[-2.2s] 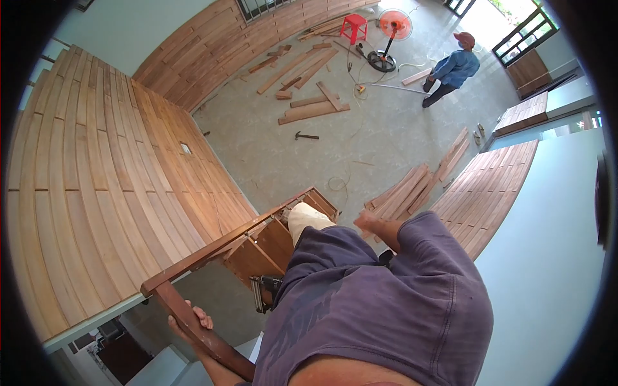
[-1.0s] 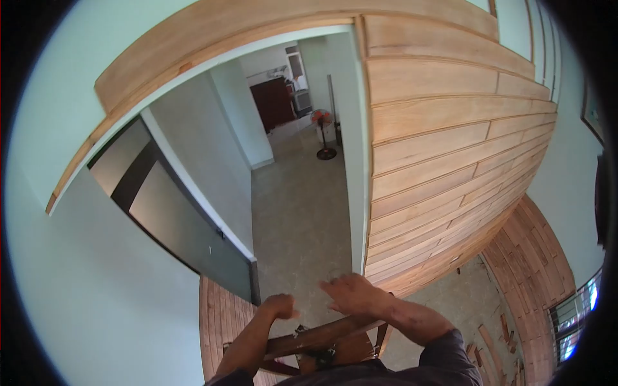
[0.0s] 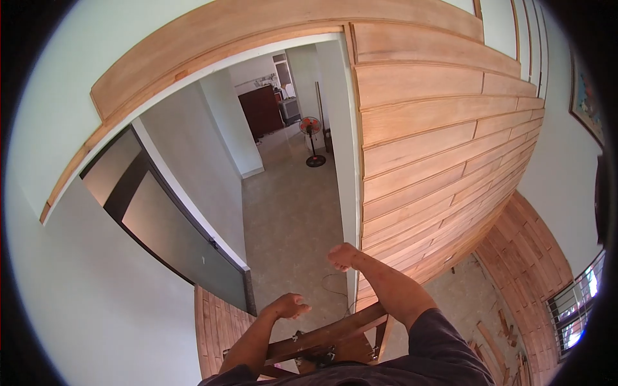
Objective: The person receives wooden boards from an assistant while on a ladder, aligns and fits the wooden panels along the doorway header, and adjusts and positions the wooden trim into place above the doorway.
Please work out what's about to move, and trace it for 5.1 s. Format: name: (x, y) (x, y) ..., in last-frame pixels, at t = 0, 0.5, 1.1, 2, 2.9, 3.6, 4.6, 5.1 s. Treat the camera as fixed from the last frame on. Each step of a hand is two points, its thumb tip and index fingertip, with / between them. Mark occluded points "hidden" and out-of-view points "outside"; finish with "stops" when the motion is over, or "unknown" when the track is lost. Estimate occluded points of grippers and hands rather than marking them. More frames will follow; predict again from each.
right hand: (326, 258)/(329, 259) (317, 263)/(320, 258) stops

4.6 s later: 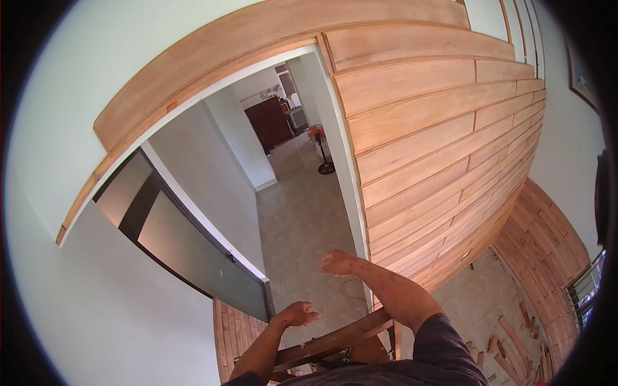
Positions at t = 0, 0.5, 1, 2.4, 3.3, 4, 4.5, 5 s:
left hand: (320, 316)/(310, 316) (320, 315)/(311, 315) (319, 315)/(308, 317) (320, 316)/(311, 314) (344, 317)/(333, 303) outside outside outside/(108, 385)
right hand: (320, 271)/(324, 263) (320, 271)/(324, 262) (320, 272)/(324, 262) (316, 273)/(318, 267) (323, 262)/(328, 248) (360, 282)/(368, 269) (358, 277)/(367, 266) (360, 282)/(367, 269)

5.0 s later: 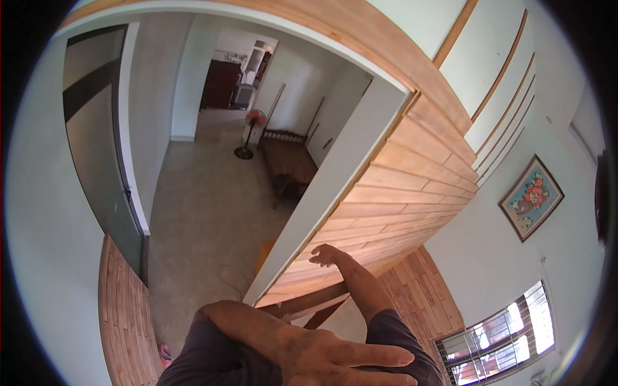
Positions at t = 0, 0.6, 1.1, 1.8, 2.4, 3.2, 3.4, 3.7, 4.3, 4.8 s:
left hand: outside outside outside outside outside outside outside (390, 376)/(430, 338) (347, 277)/(333, 263) (265, 300)/(254, 296)
right hand: (310, 261)/(313, 253) (308, 260)/(311, 252) (309, 259)/(312, 252) (309, 259)/(312, 251) (309, 258)/(312, 250) (308, 259)/(310, 251) (307, 256)/(308, 248) (331, 237)/(330, 229) (351, 270)/(342, 267) (350, 284)/(352, 270)

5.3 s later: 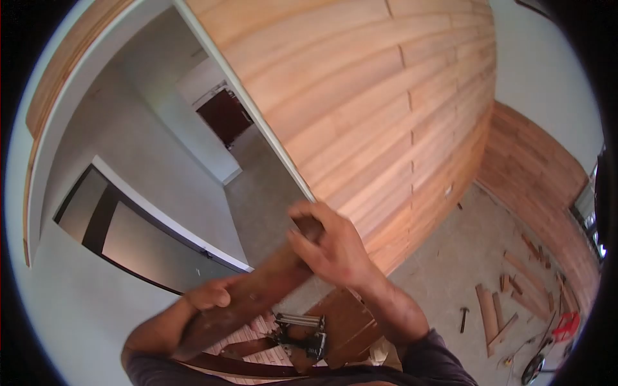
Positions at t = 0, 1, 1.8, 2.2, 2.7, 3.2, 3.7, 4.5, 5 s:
left hand: (230, 288)/(271, 291) (241, 282)/(248, 286) (230, 287)/(234, 289) (220, 289)/(211, 287) (219, 289)/(213, 290) (215, 291)/(207, 290) (217, 288)/(208, 288) (215, 291)/(210, 290) (218, 287)/(208, 281)
right hand: (297, 234)/(299, 215) (293, 241)/(295, 220) (298, 251)/(298, 217) (299, 254)/(298, 216) stops

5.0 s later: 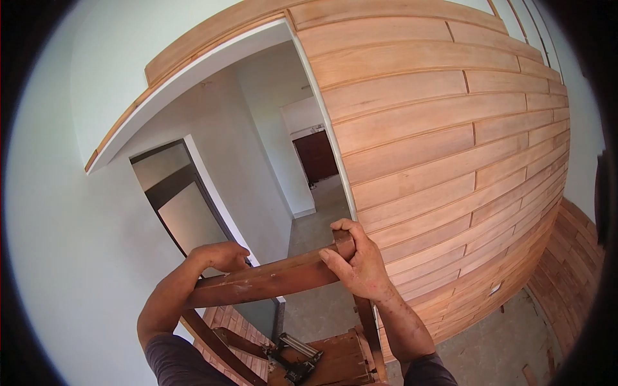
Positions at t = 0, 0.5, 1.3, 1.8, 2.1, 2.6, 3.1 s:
left hand: (248, 269)/(243, 263) (235, 252)/(224, 244) (164, 271)/(165, 267) unknown
right hand: (325, 254)/(338, 226) (325, 255)/(338, 227) (357, 310)/(356, 280) unknown

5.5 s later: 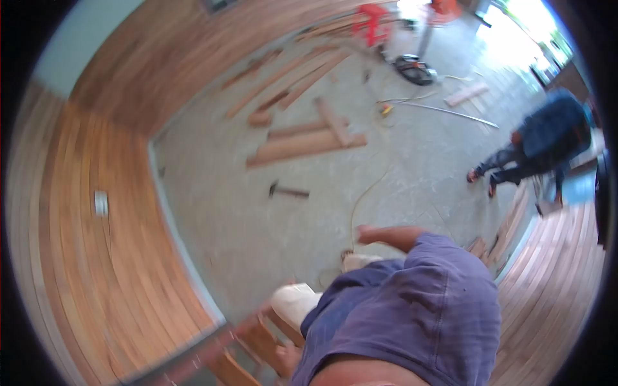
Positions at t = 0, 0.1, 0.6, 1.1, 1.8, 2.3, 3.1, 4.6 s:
bundle of long wooden boards: (548, 205) (548, 205) (548, 205) (548, 205) (560, 192) hidden hidden (563, 184)
left hand: (279, 325)/(267, 321) (280, 294)/(274, 293) (239, 202)/(235, 209) (448, 180)/(442, 178) (534, 204)/(531, 193) (543, 250)/(536, 251) (538, 254)/(532, 256) (549, 197)/(544, 190)
right hand: (356, 242)/(354, 232) (417, 189)/(418, 182) (414, 266)/(416, 266) (420, 303)/(419, 304) (499, 216)/(497, 217) (526, 208)/(521, 210) (525, 210)/(521, 211) (530, 187)/(526, 190)

